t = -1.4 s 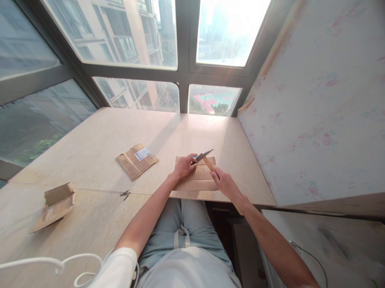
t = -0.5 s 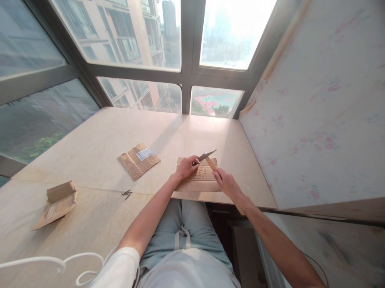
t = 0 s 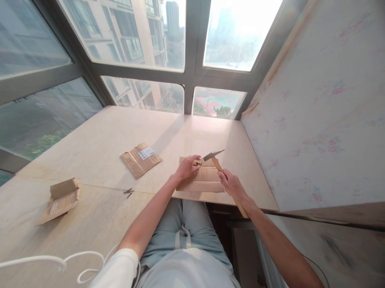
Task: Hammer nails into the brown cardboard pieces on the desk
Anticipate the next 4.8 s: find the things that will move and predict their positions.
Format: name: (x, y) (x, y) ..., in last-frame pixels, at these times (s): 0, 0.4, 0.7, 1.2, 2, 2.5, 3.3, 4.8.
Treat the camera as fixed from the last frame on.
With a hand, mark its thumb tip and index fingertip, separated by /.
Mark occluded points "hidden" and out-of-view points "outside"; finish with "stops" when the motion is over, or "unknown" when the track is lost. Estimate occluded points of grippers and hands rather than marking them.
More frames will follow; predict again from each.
hammer with wooden handle: (219, 169) (222, 171) (238, 174) (226, 174) (232, 177) (237, 179) (234, 179) (228, 178)
small dark nail: hidden hidden hidden (126, 193) (159, 168) (198, 161) (204, 159) (203, 163)
left hand: (199, 166)/(202, 158) (171, 165)/(172, 158) (127, 196)/(126, 191) (125, 194)/(127, 194) (162, 170)/(163, 168) (198, 163)/(203, 161) (204, 160)/(206, 159) (203, 166)/(208, 160)
right hand: (219, 172)/(222, 180) (222, 174)/(225, 183) (232, 176)/(235, 185) (223, 177)/(226, 185) (230, 182)/(230, 189) (234, 183)/(234, 189) (230, 182)/(232, 190) (225, 182)/(228, 189)

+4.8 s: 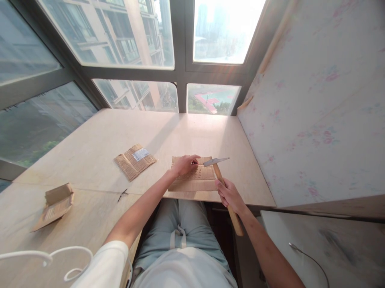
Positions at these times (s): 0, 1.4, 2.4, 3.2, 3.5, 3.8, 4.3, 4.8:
hammer with wooden handle: (220, 176) (216, 173) (214, 171) (212, 163) (208, 158) (199, 155) stops
left hand: (196, 165)/(201, 158) (195, 165)/(198, 165) (191, 164)/(193, 155) (191, 164)/(193, 159) stops
right hand: (216, 181)/(220, 188) (211, 177)/(216, 185) (209, 174)/(214, 181) (205, 166)/(210, 171) (201, 163)/(206, 164) (192, 162)/(197, 160) stops

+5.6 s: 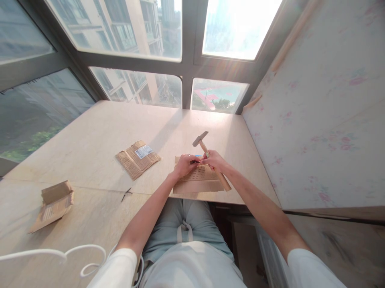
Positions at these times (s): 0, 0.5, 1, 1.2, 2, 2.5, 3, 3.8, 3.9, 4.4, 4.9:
hammer with wooden handle: (208, 154) (208, 155) (210, 155) (212, 156) (216, 157) (221, 162) (216, 167) stops
right hand: (200, 163)/(205, 159) (201, 164)/(205, 159) (201, 162)/(207, 159) (202, 161)/(208, 159) (209, 157)/(213, 162) (218, 164)/(221, 171) (217, 171)/(221, 179) (214, 171)/(218, 180) (215, 170)/(218, 179) stops

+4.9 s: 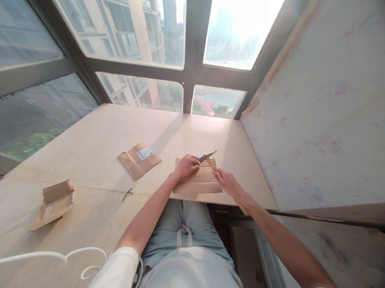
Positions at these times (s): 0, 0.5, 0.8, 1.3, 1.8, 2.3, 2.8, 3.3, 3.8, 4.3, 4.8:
left hand: (199, 166)/(200, 165) (199, 166)/(200, 166) (199, 167)/(199, 166) (199, 166)/(200, 166) (198, 167)/(199, 166) (198, 167)/(199, 167) (197, 167)/(198, 167) (197, 167)/(199, 167) (198, 167)/(199, 166) (197, 168)/(199, 165) (169, 167)/(171, 163)
right hand: (213, 171)/(215, 178) (213, 172)/(215, 179) (212, 172)/(216, 179) (213, 171)/(216, 178) (213, 172)/(217, 180) (213, 173)/(217, 181) (213, 173)/(216, 181) (213, 173)/(216, 180) (214, 172)/(218, 180) (216, 172)/(220, 180) (220, 175)/(224, 183)

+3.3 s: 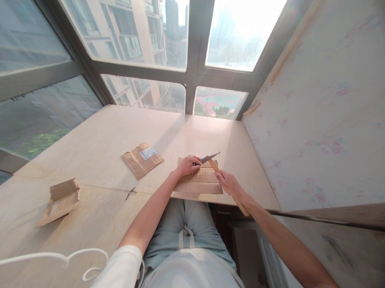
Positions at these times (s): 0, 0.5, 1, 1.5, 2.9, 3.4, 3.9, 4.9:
hammer with wooden handle: (217, 170) (217, 168) (219, 168) (223, 171) (232, 187) (230, 186) (230, 187) (233, 182)
small dark nail: hidden hidden hidden hidden (132, 193) (125, 190) (115, 188) (199, 161)
left hand: (199, 167)/(201, 166) (200, 166)/(201, 166) (199, 168)/(201, 165) (172, 166)/(174, 162) (129, 193)/(130, 194) (124, 192)/(125, 191) (110, 184)/(115, 184) (200, 159)/(204, 161)
right hand: (215, 172)/(218, 180) (216, 171)/(220, 180) (218, 171)/(222, 180) (222, 174)/(226, 183) (230, 191)/(231, 199) (228, 190)/(229, 198) (227, 190)/(229, 199) (231, 185)/(231, 194)

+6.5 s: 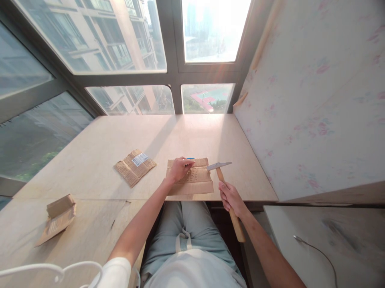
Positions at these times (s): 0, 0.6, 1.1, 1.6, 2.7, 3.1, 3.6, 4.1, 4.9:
hammer with wooden handle: (222, 180) (223, 181) (223, 182) (223, 182) (225, 184) (225, 184) (224, 184) (225, 178) (209, 170)

